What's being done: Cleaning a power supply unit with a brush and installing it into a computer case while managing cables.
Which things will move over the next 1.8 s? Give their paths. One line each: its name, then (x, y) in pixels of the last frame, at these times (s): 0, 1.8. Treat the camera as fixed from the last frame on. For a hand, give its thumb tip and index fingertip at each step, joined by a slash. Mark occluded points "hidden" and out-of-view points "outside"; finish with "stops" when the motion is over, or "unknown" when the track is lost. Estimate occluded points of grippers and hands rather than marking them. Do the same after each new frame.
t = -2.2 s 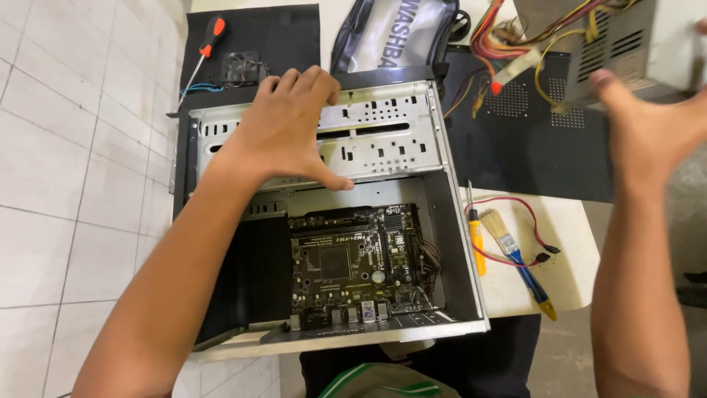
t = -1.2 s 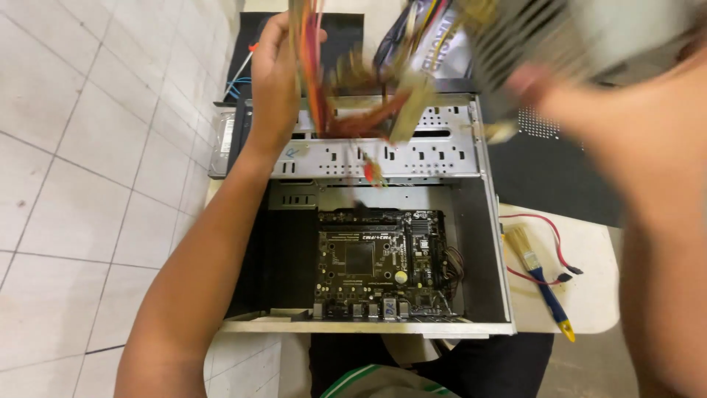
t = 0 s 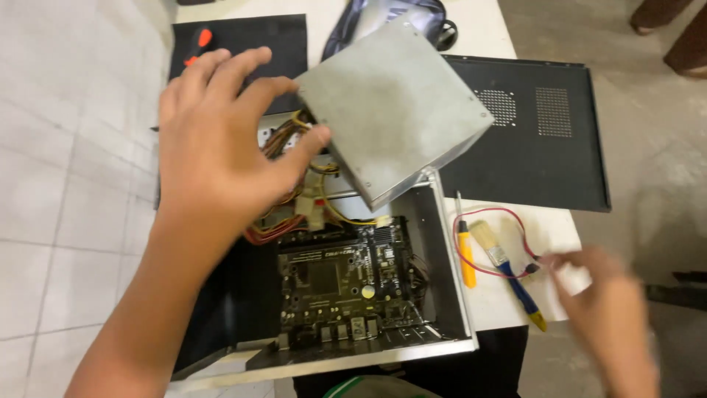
grey power supply unit with attached cables: (392, 111) (411, 106)
paintbrush with blue and yellow handle: (506, 271) (502, 18)
left hand: (322, 132)/(288, 91) (404, 212)/(325, 66)
right hand: (550, 268)/(556, 266) outside

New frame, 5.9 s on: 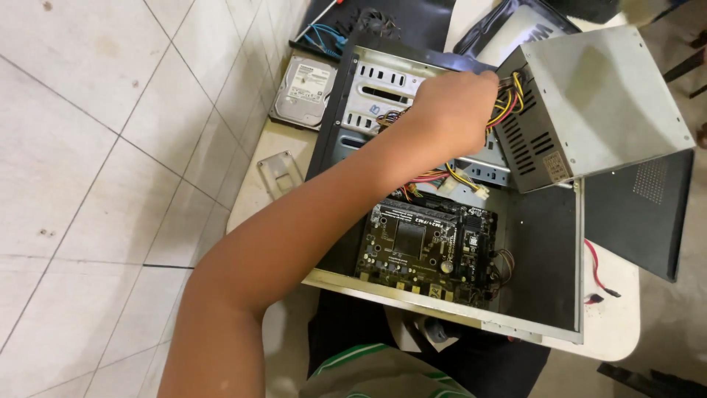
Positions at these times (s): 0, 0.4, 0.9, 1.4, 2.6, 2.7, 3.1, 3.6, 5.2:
grey power supply unit with attached cables: (591, 107) (596, 112) (598, 116) (655, 115) (666, 112) (670, 108) (670, 111) (670, 112) (623, 156)
paintbrush with blue and yellow handle: hidden hidden hidden outside hidden hidden hidden hidden (705, 184)
left hand: (461, 128)/(479, 102) (457, 125)/(481, 100) (461, 138)/(479, 98) (610, 115)/(515, 125) (569, 170)/(538, 143) (572, 168)/(541, 140) (575, 164)/(542, 135) (577, 172)/(547, 146) (550, 209)/(546, 210)

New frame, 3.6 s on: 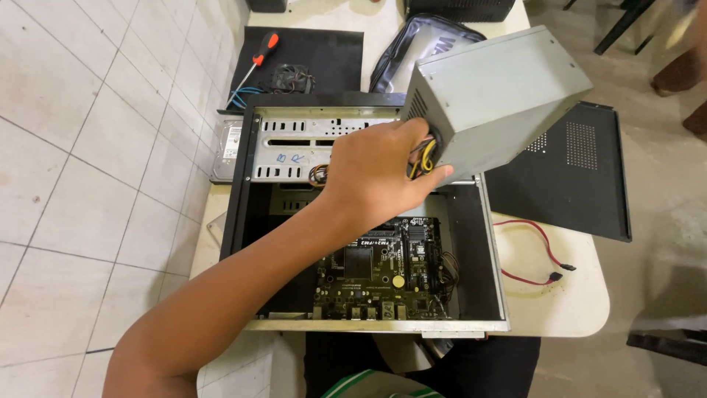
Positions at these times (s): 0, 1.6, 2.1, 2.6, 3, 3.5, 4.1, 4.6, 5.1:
grey power supply unit with attached cables: (494, 104) (493, 145) (503, 148) (503, 150) (507, 150) (503, 151) (500, 151) (497, 147) (504, 149)
left hand: (442, 172)/(414, 155) (452, 206)/(445, 208) (448, 212)/(443, 215) (441, 226)/(448, 213) (446, 224)/(446, 219) (452, 228)/(447, 220) (447, 227)/(440, 221) (445, 228)/(441, 220) (447, 223)/(445, 222)

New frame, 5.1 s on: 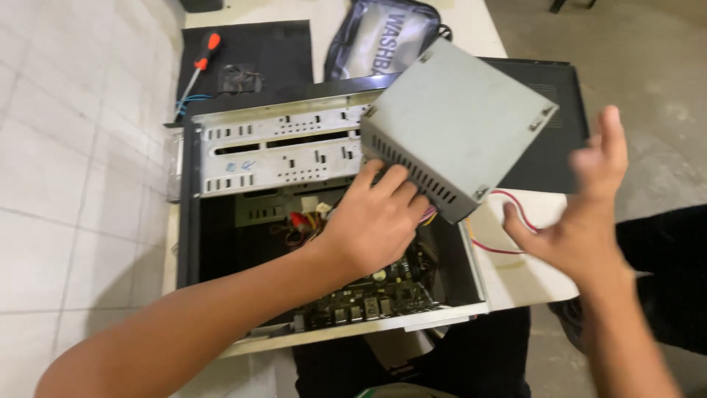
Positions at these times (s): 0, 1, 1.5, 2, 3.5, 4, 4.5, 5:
grey power supply unit with attached cables: (457, 128) (465, 112) (485, 74) (486, 61) (449, 106) stops
left hand: (411, 213)/(409, 213) (410, 207)/(408, 194) (404, 205)/(398, 202) (400, 209)/(427, 179) (401, 201)/(382, 193) (408, 192)/(383, 177) (408, 203)/(382, 203) (406, 205)/(393, 196)
right hand: (515, 199)/(585, 149) (465, 168)/(498, 128) (495, 122)/(539, 92) (499, 115)/(557, 70) unknown

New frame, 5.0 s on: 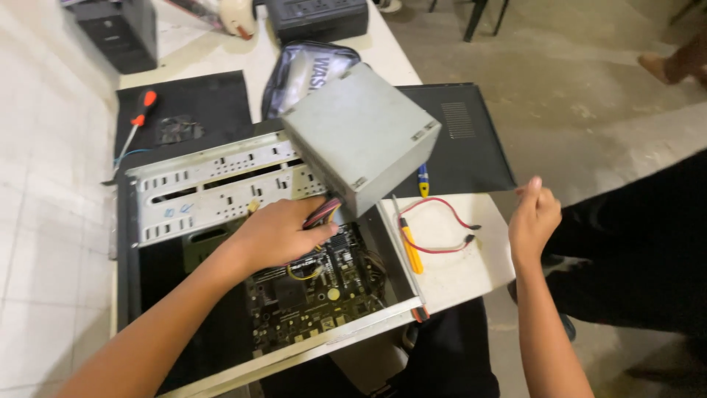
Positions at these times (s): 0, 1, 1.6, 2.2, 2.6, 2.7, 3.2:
left hand: (336, 228)/(328, 222) (324, 220)/(327, 222) (324, 224)/(324, 225) (323, 225)/(322, 223) (324, 224)/(322, 212) stops
right hand: (536, 181)/(515, 201) (484, 200)/(490, 203) stops

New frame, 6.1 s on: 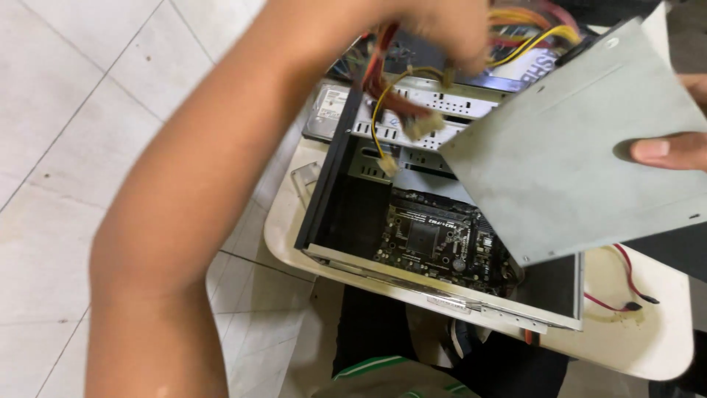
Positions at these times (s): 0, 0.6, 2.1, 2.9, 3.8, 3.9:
grey power supply unit with attached cables: (580, 149) (488, 183) (454, 201) (459, 197) (462, 201) (462, 201)
left hand: (458, 77)/(473, 53) (376, 83)/(389, 83) (444, 218)/(495, 122) (442, 228)/(482, 130) (438, 227)/(476, 137) (439, 228)/(476, 137)
right hand: (632, 148)/(625, 97) (505, 166)/(514, 147) (463, 228)/(487, 157) (460, 233)/(481, 159) stops

